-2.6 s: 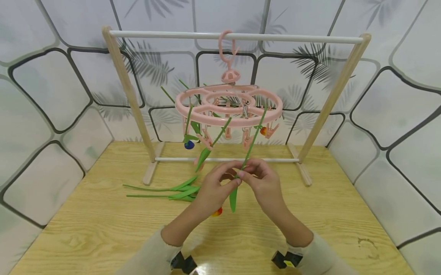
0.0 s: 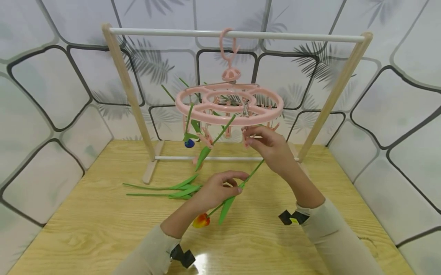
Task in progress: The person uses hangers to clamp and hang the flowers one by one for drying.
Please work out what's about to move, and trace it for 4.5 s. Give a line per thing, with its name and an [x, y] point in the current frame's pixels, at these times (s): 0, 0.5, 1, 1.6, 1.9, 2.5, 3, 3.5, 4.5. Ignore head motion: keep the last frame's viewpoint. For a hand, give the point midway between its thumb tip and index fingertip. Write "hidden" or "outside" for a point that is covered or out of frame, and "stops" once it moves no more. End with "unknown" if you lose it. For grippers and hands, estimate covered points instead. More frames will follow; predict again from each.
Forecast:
red-orange artificial tulip: [238, 189] [238, 189] [237, 189] [237, 189] [237, 190] [234, 176] [240, 165] [241, 162] [242, 161]
left hand: [246, 182] [247, 183] [246, 184] [246, 184] [246, 184] [242, 168] [249, 156] [252, 151] [255, 151]

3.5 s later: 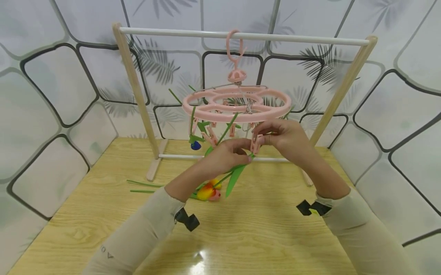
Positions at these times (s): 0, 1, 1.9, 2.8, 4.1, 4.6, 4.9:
red-orange artificial tulip: [245, 163] [245, 167] [242, 167] [242, 167] [225, 163] stops
left hand: [255, 152] [259, 152] [254, 147] [249, 149] [229, 171] [193, 184] [176, 181]
right hand: [254, 137] [253, 139] [260, 130] [292, 115] [277, 119] [276, 120] [274, 122]

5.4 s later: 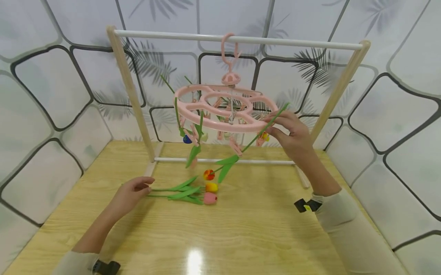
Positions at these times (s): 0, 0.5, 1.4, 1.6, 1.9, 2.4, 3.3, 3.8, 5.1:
pink artificial tulip: [172, 196] [172, 196] [177, 202] [184, 202] [194, 196] [219, 197] [250, 187] [249, 185] [254, 176]
left hand: [154, 184] [151, 188] [160, 201] [166, 200] [177, 198] [200, 199] [227, 190] [228, 189] [217, 171]
right hand: [265, 127] [259, 132] [251, 133] [250, 133] [251, 133] [273, 129] [240, 185] [233, 188] [252, 174]

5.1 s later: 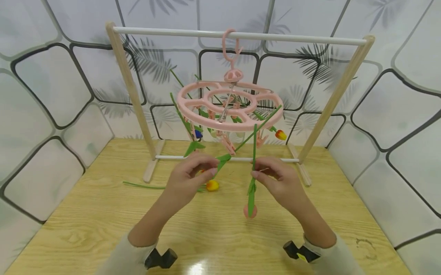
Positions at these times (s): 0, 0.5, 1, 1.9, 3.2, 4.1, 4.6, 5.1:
pink artificial tulip: [254, 174] [247, 177] [242, 179] [238, 181] [242, 193] stops
left hand: [217, 168] [241, 181] [241, 180] [240, 180] [246, 190] stops
right hand: [252, 171] [248, 172] [245, 172] [270, 150] [258, 127] [229, 132] [232, 132] [243, 149]

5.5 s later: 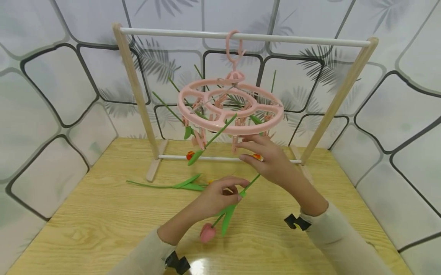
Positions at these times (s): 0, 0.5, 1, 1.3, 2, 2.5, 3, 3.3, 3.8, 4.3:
pink artificial tulip: [242, 193] [242, 193] [242, 192] [240, 190] [232, 173] [237, 165] [238, 164] [239, 164] stops
pink round clip hanger: [231, 102] [232, 102] [232, 102] [232, 103] [234, 104] [237, 103] stops
left hand: [246, 190] [246, 190] [245, 190] [244, 187] [236, 169] [241, 160] [245, 155] stops
right hand: [238, 153] [235, 149] [239, 147] [239, 144] [241, 145] [244, 143] stops

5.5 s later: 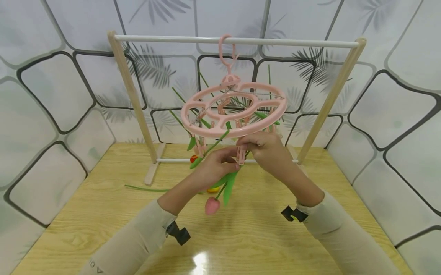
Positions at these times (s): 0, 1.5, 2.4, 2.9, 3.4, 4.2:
left hand: [243, 156] [235, 168] [240, 161] [241, 157] [241, 155] [237, 154]

